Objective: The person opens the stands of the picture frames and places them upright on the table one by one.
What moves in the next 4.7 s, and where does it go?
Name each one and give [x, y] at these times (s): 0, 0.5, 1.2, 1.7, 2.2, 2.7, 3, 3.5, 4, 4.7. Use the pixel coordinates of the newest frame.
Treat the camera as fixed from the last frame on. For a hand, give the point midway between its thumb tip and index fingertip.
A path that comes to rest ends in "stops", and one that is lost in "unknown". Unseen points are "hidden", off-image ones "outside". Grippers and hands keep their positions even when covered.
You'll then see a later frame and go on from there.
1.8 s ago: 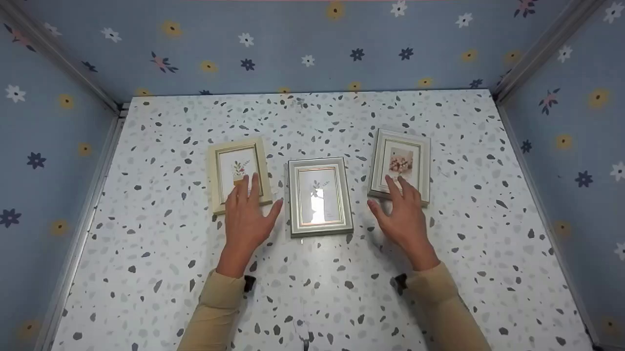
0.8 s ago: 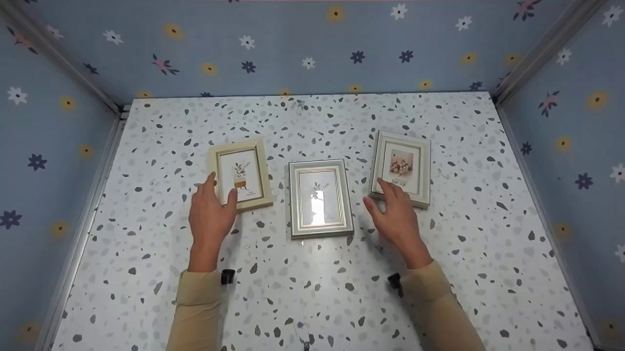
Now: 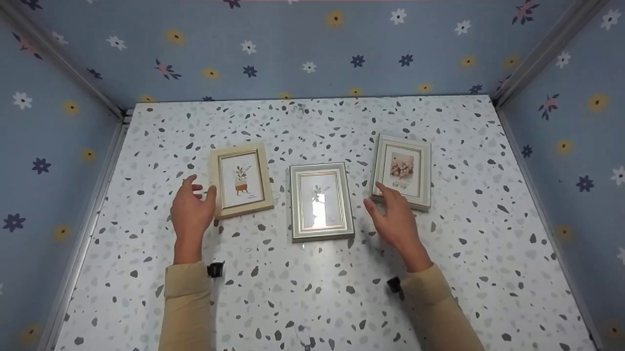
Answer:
left hand: [197, 175] [196, 175] [206, 175] [211, 175] [209, 173] [211, 173] [209, 171] [209, 171] [208, 170] [204, 170]
right hand: [364, 186] [362, 187] [360, 189] [359, 191] [359, 191] [360, 191] [357, 193] [355, 193] stops

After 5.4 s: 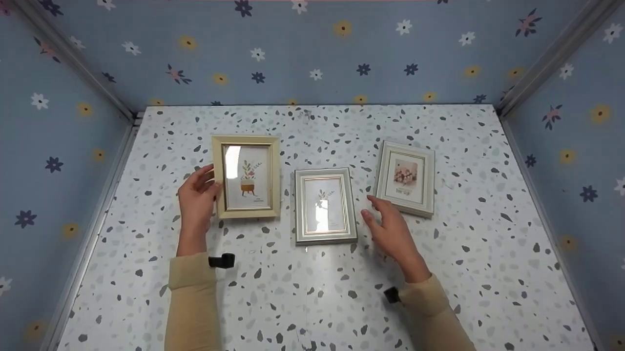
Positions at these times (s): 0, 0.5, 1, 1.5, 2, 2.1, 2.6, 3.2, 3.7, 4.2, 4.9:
beige picture frame with plant print: [247, 177] [259, 179] [274, 182] [286, 185] [294, 189] [295, 190] [294, 197] [294, 204] [294, 205] stops
left hand: [210, 169] [222, 173] [241, 176] [253, 179] [263, 183] [265, 184] [273, 188] [278, 188] [282, 187] stops
right hand: [358, 199] [361, 197] [363, 198] [357, 197] [352, 197] [350, 197] [340, 201] [324, 206] [308, 216] [302, 219] [300, 219]

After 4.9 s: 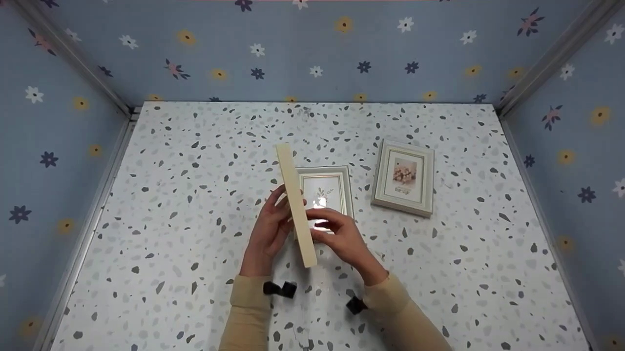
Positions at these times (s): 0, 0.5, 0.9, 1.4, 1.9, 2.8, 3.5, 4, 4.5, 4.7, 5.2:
beige picture frame with plant print: [296, 206] [297, 206] [297, 208] [299, 208] [302, 205] [301, 203] [301, 199] [302, 197] [305, 198] stops
left hand: [284, 188] [284, 189] [282, 190] [281, 193] [283, 192] [279, 192] [271, 192] stops
right hand: [299, 217] [306, 216] [310, 214] [320, 211] [321, 208] [321, 209] [329, 202] [332, 198] [336, 196] stops

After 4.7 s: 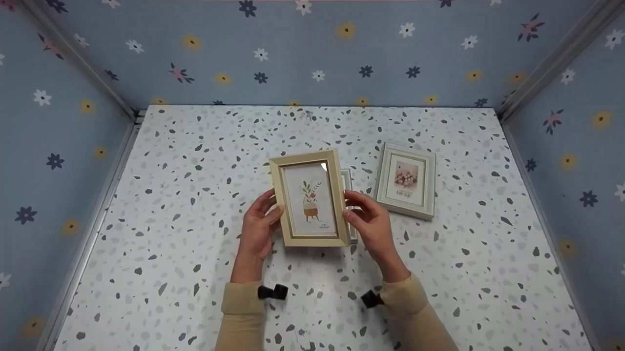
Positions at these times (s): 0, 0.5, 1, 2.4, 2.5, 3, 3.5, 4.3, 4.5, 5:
beige picture frame with plant print: [309, 200] [312, 200] [311, 198] [286, 194] [283, 193] [264, 190] [250, 186] [246, 191] stops
left hand: [273, 192] [275, 192] [274, 193] [248, 194] [244, 193] [226, 191] [214, 187] [212, 195] [213, 196] [207, 196]
right hand: [339, 198] [341, 196] [340, 194] [314, 185] [310, 184] [291, 179] [278, 176] [272, 180] [272, 180] [281, 181]

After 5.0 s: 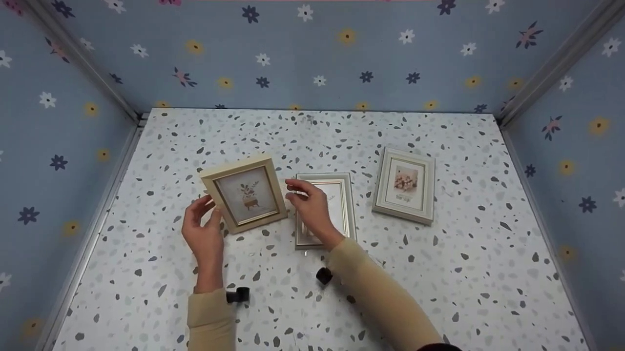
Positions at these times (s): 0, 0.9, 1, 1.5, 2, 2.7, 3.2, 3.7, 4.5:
left hand: [208, 198] [215, 202] [219, 201] [245, 204] [267, 207] [289, 208] [296, 209] stops
right hand: [281, 184] [308, 182] [311, 182] [324, 183] [335, 185] [345, 191] [344, 194] stops

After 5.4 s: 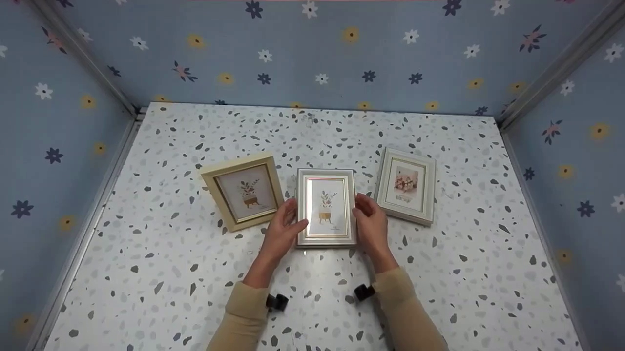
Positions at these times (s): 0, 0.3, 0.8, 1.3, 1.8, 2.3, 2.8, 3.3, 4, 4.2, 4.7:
silver picture frame with plant print: [326, 207] [327, 207] [328, 208] [329, 209] [329, 210] [328, 210] [327, 211] [324, 210] [319, 210] [318, 212] [312, 218]
right hand: [349, 197] [350, 196] [351, 196] [352, 195] [353, 196] [352, 197] [349, 200] [351, 199] [351, 201] [346, 203] [330, 213]

